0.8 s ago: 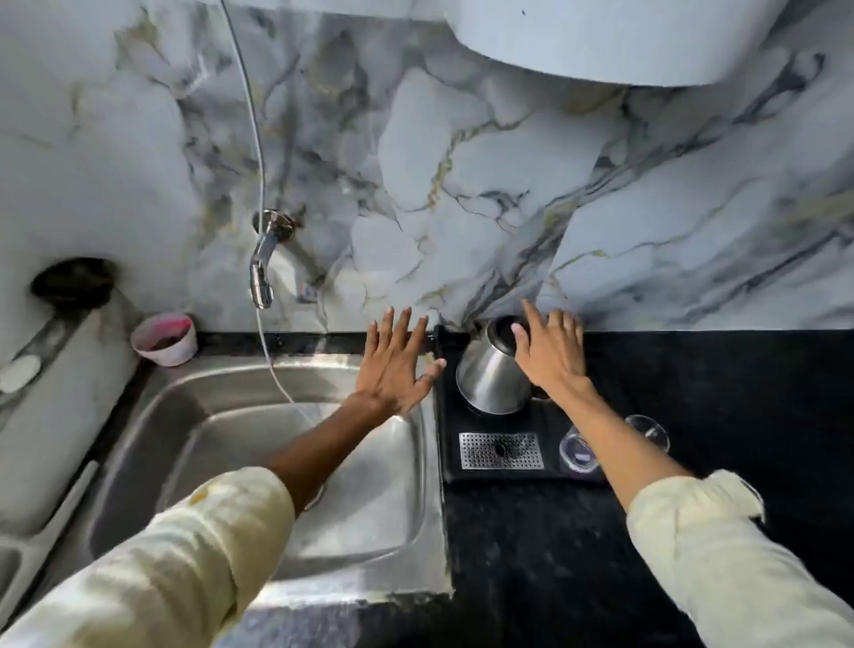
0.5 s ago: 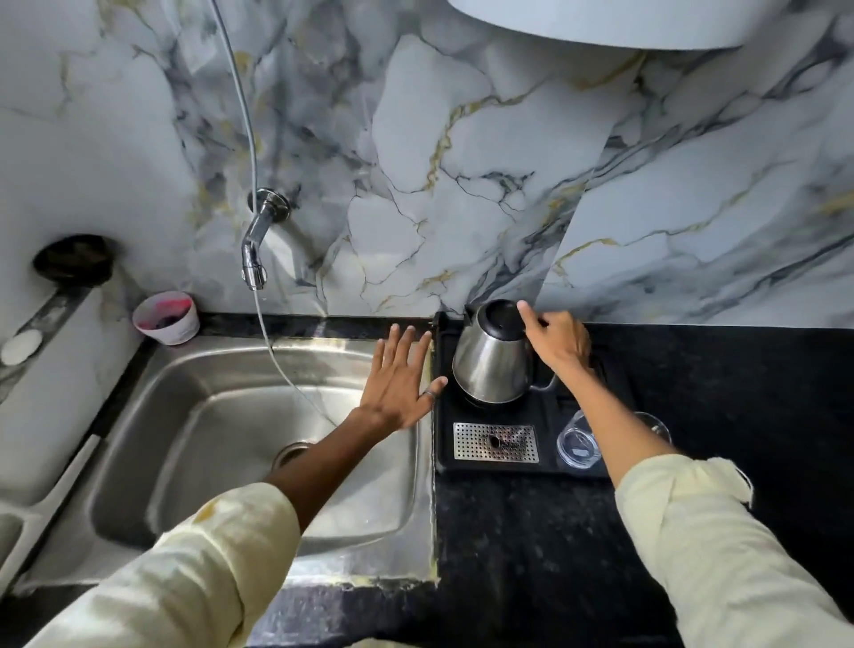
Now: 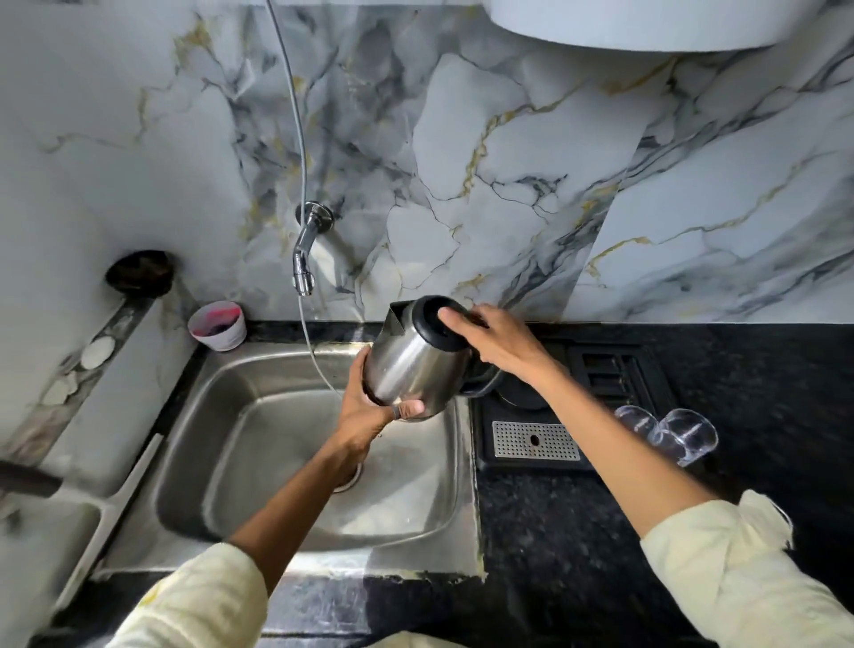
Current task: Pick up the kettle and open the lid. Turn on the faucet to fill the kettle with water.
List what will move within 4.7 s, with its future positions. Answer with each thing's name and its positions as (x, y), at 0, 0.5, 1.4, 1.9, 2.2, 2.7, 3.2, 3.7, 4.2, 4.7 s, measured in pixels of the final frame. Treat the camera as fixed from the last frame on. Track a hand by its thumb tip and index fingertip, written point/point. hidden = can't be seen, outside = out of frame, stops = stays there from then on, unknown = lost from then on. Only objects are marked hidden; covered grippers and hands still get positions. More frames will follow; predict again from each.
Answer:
steel kettle with black hinged lid: (419, 361) (355, 383) (332, 358) (317, 328) (319, 335) (316, 340) stops
left hand: (426, 410)/(382, 346) (342, 443)/(327, 358) (294, 307)/(283, 303) (313, 272)/(300, 281) (291, 313)/(287, 272) (281, 318)/(290, 275) (282, 320)/(290, 276) (294, 300)/(289, 267) (317, 276)/(289, 283) (323, 274)/(296, 283)
right hand: (443, 308)/(465, 337) (378, 332)/(370, 344) (359, 381)/(354, 336) (344, 338)/(342, 302) (338, 354)/(342, 314) (332, 365)/(342, 330) (318, 367)/(330, 326) (321, 359)/(332, 321) (330, 353)/(327, 309) (331, 354)/(328, 310)

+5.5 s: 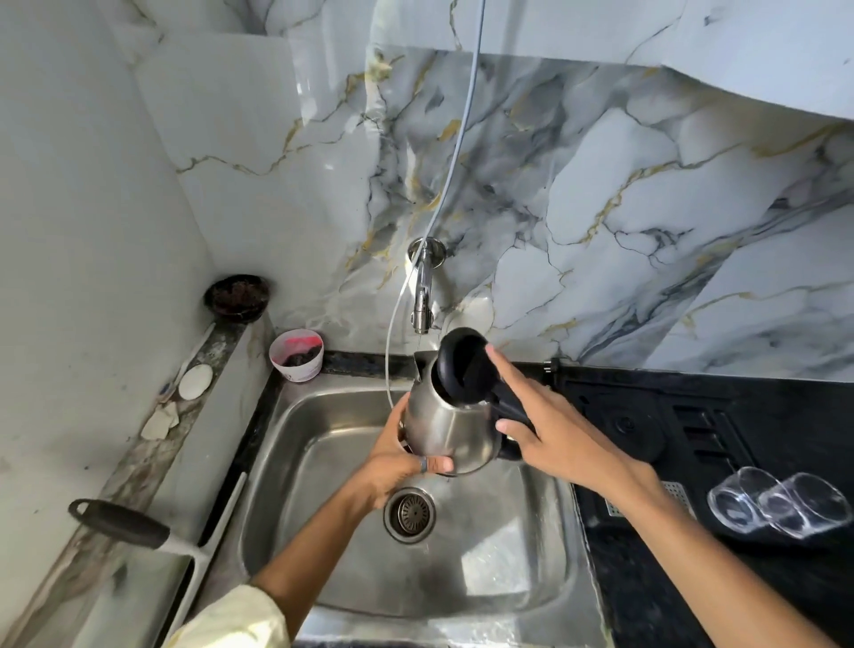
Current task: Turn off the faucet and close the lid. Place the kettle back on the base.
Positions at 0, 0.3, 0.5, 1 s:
steel kettle with black hinged lid: (452, 414) (468, 423) (485, 422) (640, 405)
left hand: (453, 477)/(427, 398) (466, 485)/(445, 396) (492, 482)/(459, 395) (563, 433)/(547, 372)
right hand: (497, 427)/(492, 344) (517, 445)/(485, 364) (542, 436)/(500, 368) (691, 405)/(678, 337)

